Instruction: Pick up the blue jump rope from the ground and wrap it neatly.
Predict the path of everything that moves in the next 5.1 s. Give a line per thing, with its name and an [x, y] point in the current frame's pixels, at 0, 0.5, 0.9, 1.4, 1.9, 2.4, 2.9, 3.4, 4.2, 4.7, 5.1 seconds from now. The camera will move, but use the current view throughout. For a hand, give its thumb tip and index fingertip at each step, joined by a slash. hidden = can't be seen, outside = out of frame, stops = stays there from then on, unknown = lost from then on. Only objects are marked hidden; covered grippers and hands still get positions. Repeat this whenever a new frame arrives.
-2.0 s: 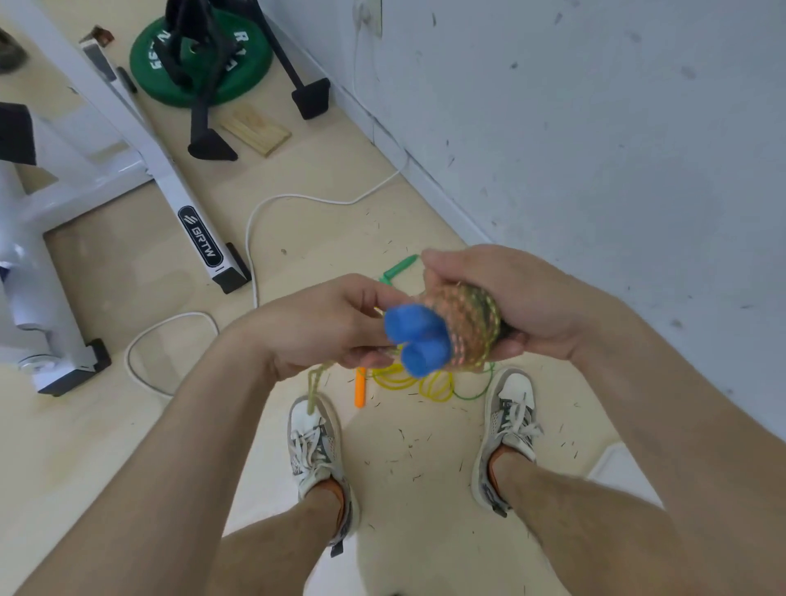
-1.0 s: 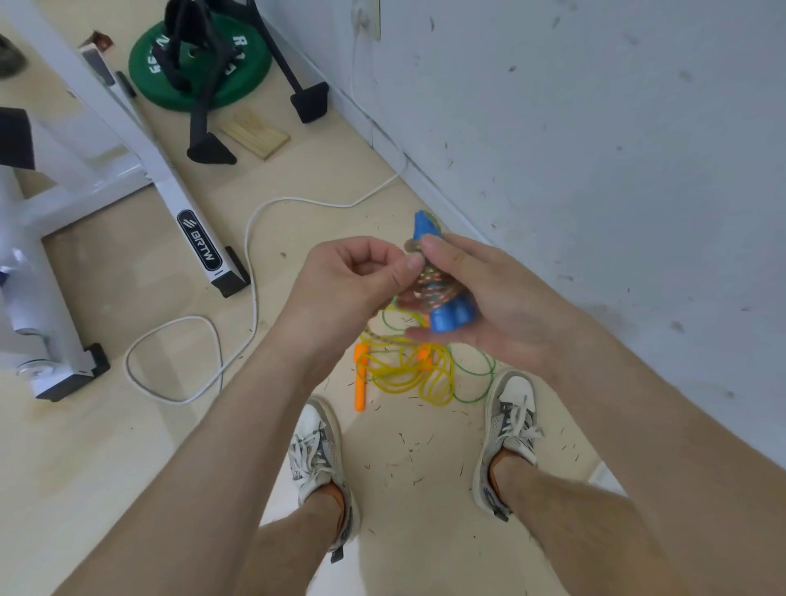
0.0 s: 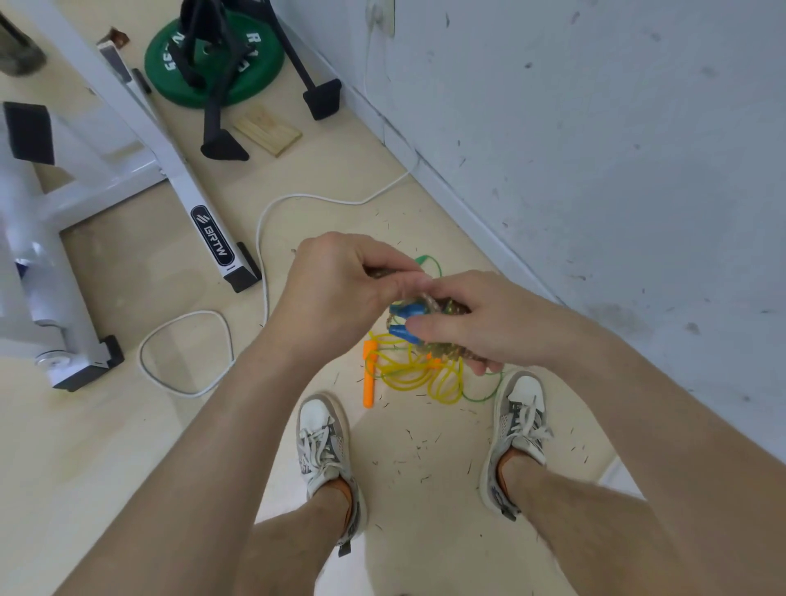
blue-handled jump rope with multicolored cord: [432, 329] [471, 322] [470, 340] [488, 288] [490, 264] [467, 267] [462, 267] [460, 263] [471, 277] [468, 293] [458, 286]
left hand: [431, 275]/[432, 275] [414, 330]/[427, 347] [417, 278]/[434, 280] [449, 271]/[454, 300] [448, 250]/[453, 233] [421, 212]/[441, 179] [407, 241]/[423, 189] [416, 218]/[423, 198] [413, 257]/[434, 233] [431, 266]/[426, 268] [436, 272]/[395, 286]
right hand: [406, 320]/[405, 323] [443, 323]/[439, 313] [430, 356]/[418, 342] [457, 249]/[455, 270] [484, 228]/[447, 253] [465, 230]/[429, 253] [455, 231]/[428, 253] [449, 230]/[422, 248] [454, 227]/[423, 252] [432, 271]/[447, 269] [428, 280]/[423, 276]

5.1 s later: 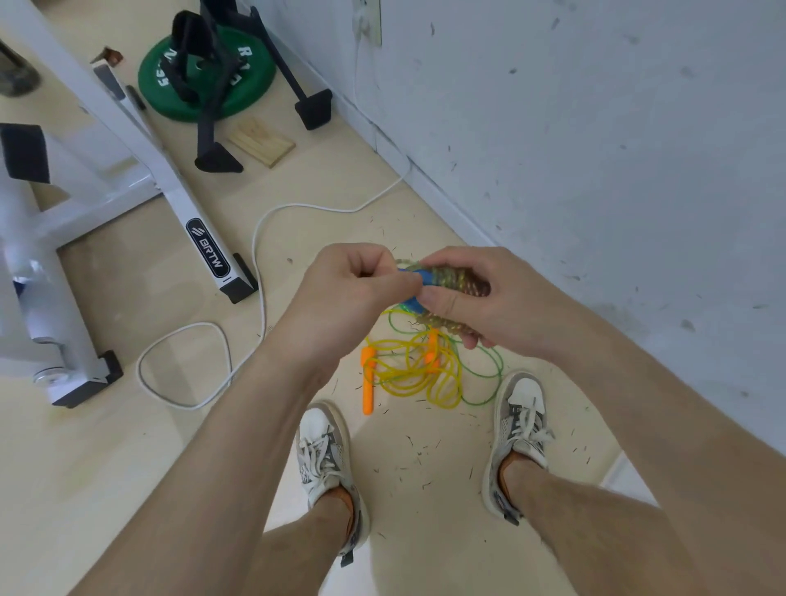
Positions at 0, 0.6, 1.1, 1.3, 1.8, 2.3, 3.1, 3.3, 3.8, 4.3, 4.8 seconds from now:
blue-handled jump rope with multicolored cord: [445, 292] [472, 355] [428, 306] [449, 305] hidden hidden hidden hidden hidden hidden hidden
left hand: [422, 280]/[382, 295] [453, 334]/[430, 334] [413, 245]/[405, 278] [411, 232]/[409, 271] unknown
right hand: [416, 288]/[411, 283] [425, 340]/[433, 351] [399, 335]/[414, 308] [414, 308]/[441, 331] unknown

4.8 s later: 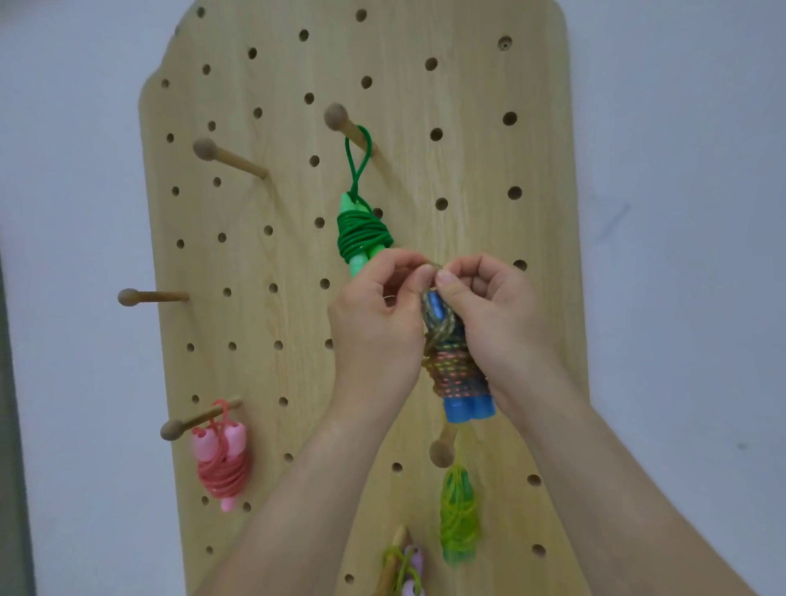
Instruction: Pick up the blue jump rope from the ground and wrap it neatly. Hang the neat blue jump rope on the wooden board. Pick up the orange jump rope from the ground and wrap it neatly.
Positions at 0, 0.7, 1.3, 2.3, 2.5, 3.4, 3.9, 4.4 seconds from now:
blue-handled jump rope with multicolored cord: [454, 361] [452, 344] [442, 339] [444, 335] [443, 334] hidden hidden hidden
left hand: [424, 271]/[436, 264] [422, 262]/[424, 260] [417, 255]/[425, 253] [427, 261]/[438, 264] [429, 261]/[443, 265] outside outside outside
right hand: [437, 271]/[435, 286] [443, 261]/[446, 260] [449, 255]/[448, 260] [459, 265]/[456, 272] [483, 267]/[475, 270] outside outside outside

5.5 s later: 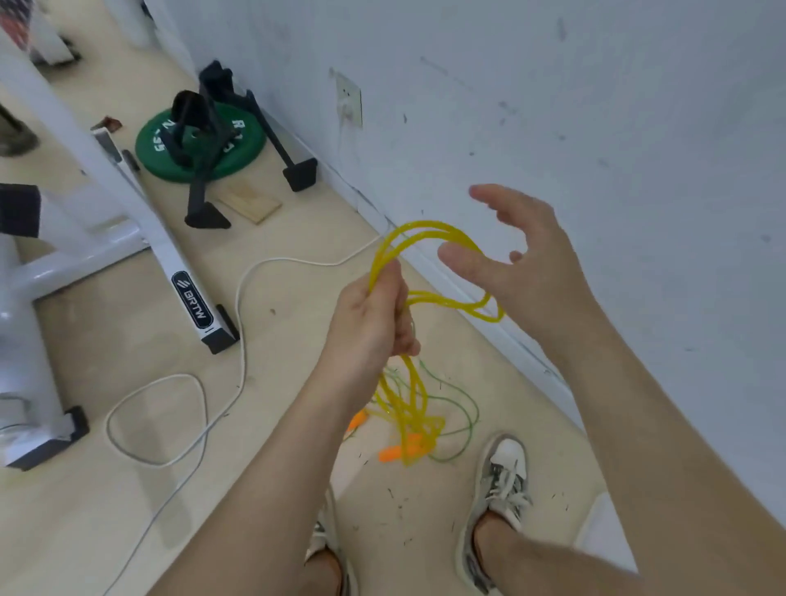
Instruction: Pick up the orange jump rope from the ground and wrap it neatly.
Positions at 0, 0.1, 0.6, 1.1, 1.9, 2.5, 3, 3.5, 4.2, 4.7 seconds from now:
orange-handled jump rope with yellow cord: [403, 356] [395, 332] [402, 337] [452, 328] [385, 323] [371, 324] hidden hidden hidden hidden
left hand: [394, 257]/[391, 306] [371, 235]/[369, 283] [258, 231]/[288, 250] [450, 335]/[453, 334] [427, 360]/[416, 359] [381, 290]/[400, 304] [332, 414]/[322, 443] outside unknown
right hand: [430, 252]/[460, 206] [443, 264]/[446, 250] [423, 328]/[419, 347] [455, 263]/[428, 281] [392, 309]/[374, 313] [404, 299]/[386, 308] [566, 513]/[604, 475] unknown

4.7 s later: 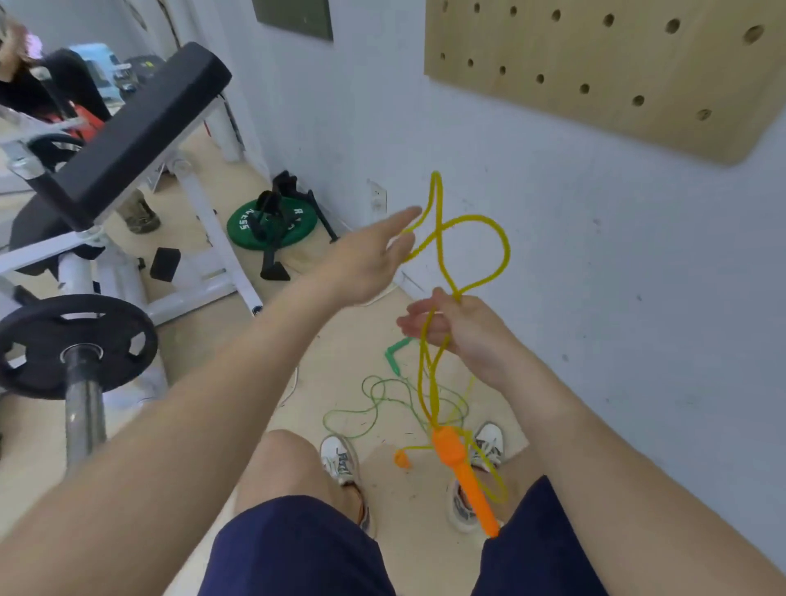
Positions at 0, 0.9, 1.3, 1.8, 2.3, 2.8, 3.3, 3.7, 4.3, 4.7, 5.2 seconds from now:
orange-handled jump rope with yellow cord: [440, 350] [425, 366] [439, 387] [447, 352] [432, 344] [479, 350] [462, 333] [429, 368] [425, 392] [406, 419] [401, 395]
left hand: [407, 238]/[418, 210] [378, 350]/[384, 362] [451, 421]/[436, 406] [428, 403]/[422, 392] [409, 359]/[413, 337] [390, 424]/[376, 443] [473, 351]/[478, 343] [420, 281]/[428, 279] [376, 338]/[372, 339] [388, 466]/[385, 455] [410, 391]/[411, 386]
right hand: [437, 291]/[409, 314] [501, 286]/[484, 307] [494, 297]/[481, 297] [490, 262]/[473, 278] [486, 264]/[477, 275] [542, 261]/[520, 277] [468, 254]/[444, 277] [429, 355]/[420, 353] [447, 361]/[445, 359] [421, 370]/[420, 363] [405, 362]/[405, 353]

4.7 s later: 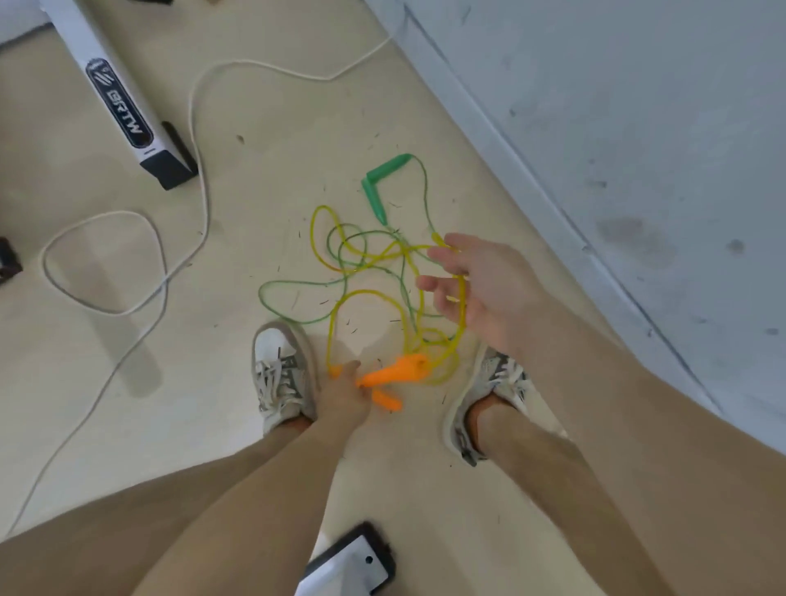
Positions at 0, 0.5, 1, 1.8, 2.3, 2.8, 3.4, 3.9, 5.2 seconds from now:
orange-handled jump rope with yellow cord: [395, 332] [395, 336] [421, 277] [381, 166] [403, 97] [469, 125] [420, 340] [448, 220] [466, 150]
left hand: [362, 382]/[357, 359] [415, 326]/[419, 320] outside/[435, 1] outside outside [395, 148]/[394, 149] [459, 296]/[470, 269] [447, 205]/[456, 216] [481, 217]/[450, 234]
right hand: [443, 265]/[439, 244] [411, 261]/[410, 227] [399, 238]/[372, 256] [320, 181]/[292, 240] [376, 143]/[415, 221] [431, 177]/[468, 189] [480, 384]/[523, 386] [483, 357]/[535, 358] [502, 217]/[514, 222]

